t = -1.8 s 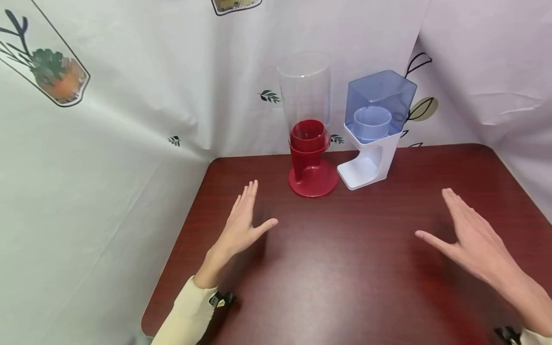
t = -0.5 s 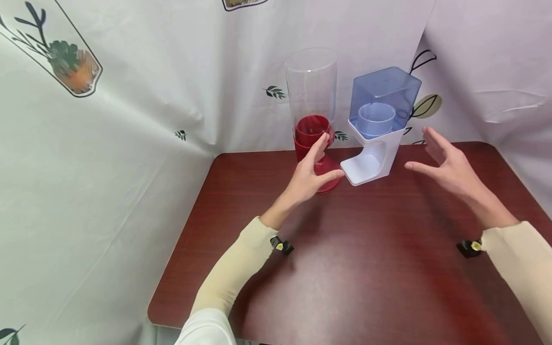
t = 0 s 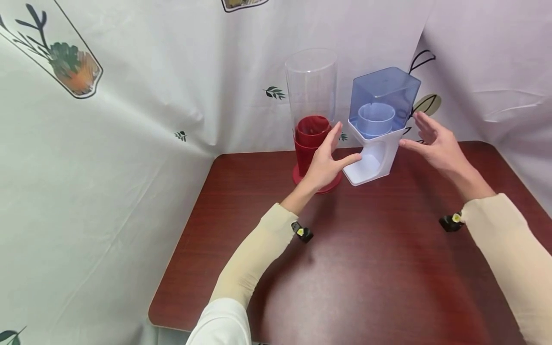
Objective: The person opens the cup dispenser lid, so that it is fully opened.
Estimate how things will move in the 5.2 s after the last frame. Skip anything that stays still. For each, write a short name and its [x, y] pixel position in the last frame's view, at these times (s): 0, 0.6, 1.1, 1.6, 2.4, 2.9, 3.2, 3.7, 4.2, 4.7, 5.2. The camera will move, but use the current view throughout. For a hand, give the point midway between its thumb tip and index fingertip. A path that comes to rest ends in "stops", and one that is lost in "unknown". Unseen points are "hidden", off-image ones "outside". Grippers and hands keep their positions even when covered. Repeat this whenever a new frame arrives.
white cup dispenser base: [376, 148] [376, 148] [376, 147] [376, 148] [382, 154] [377, 167] [369, 184] [352, 205] [341, 221] stops
translucent blue square lid: [384, 101] [384, 101] [383, 101] [384, 101] [396, 103] [390, 115] [380, 133] [363, 157] [351, 173] [346, 178] [346, 178]
left hand: [349, 137] [353, 131] [355, 131] [359, 131] [366, 131] [358, 146] [350, 163] [333, 185] [321, 199] [319, 204] [317, 205]
right hand: [411, 124] [397, 121] [395, 122] [396, 122] [405, 131] [401, 148] [392, 166] [378, 192] [369, 208] [368, 212] [365, 208]

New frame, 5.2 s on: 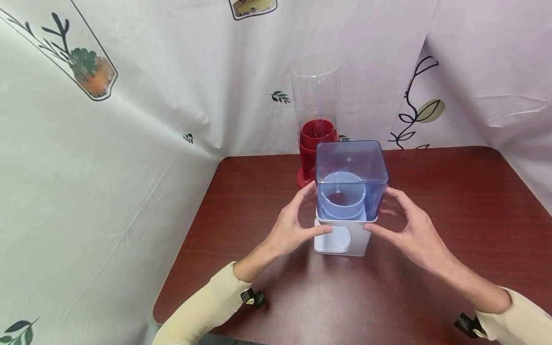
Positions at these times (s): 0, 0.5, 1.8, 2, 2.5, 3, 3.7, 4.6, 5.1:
left hand: [322, 206] [327, 198] [333, 198] stops
right hand: [369, 209] [376, 177] [349, 166] [350, 165] [352, 166] [351, 165] [353, 166] stops

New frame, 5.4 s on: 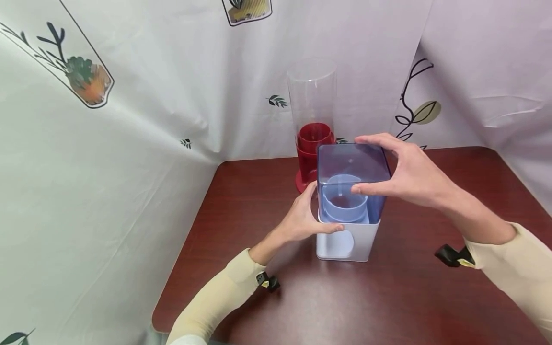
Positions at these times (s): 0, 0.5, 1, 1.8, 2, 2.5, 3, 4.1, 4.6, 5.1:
translucent blue square lid: [353, 182] [354, 182] [354, 186] [355, 184] [356, 187] [357, 183] [357, 185] [359, 185] [368, 181] [399, 164]
right hand: [352, 167] [353, 166] [353, 172] [354, 169] [354, 173] [355, 166] [355, 170] [358, 168] [368, 163] [405, 146]

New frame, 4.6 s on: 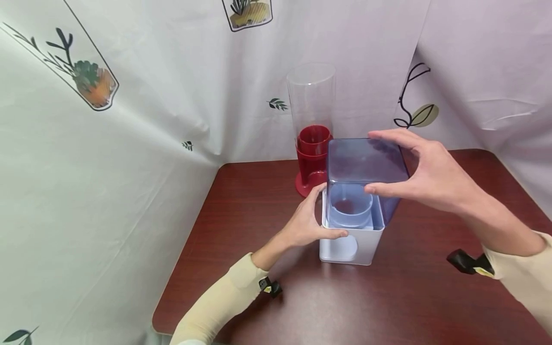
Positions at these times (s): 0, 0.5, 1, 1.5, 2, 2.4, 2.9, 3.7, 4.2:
white cup dispenser base: [350, 232] [346, 235] [328, 228] [298, 218] [271, 210] [256, 204] [242, 200] [227, 198] [223, 196]
translucent blue square lid: [366, 181] [394, 164] [424, 166] [442, 174] [471, 177] [482, 185] [492, 190] [503, 197] [507, 199]
left hand: [337, 209] [333, 210] [315, 204] [282, 195] [253, 190] [236, 184] [220, 181] [202, 180] [195, 180]
right hand: [365, 164] [401, 147] [430, 150] [449, 158] [478, 160] [494, 164] [507, 169] [524, 175] [528, 179]

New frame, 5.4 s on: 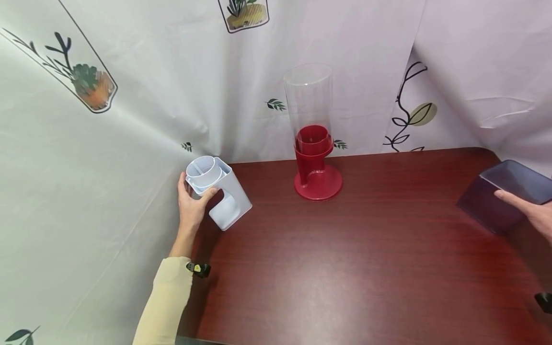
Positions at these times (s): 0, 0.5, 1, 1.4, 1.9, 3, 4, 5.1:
left hand: [191, 181] [189, 179] [183, 170] [185, 158] [211, 144] [282, 144] [300, 142] [307, 152]

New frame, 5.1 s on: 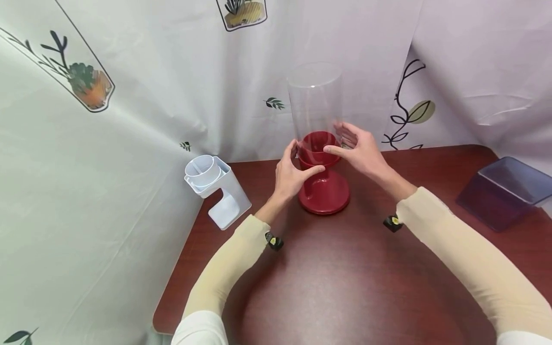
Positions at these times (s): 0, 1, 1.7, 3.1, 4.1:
red cup dispenser with clear tube: [319, 142] [332, 164] [332, 164] [337, 164] [339, 164]
left hand: [306, 151] [322, 179] [321, 174] [327, 178] [331, 177]
right hand: [328, 134] [343, 162] [342, 134] [341, 114] [344, 104]

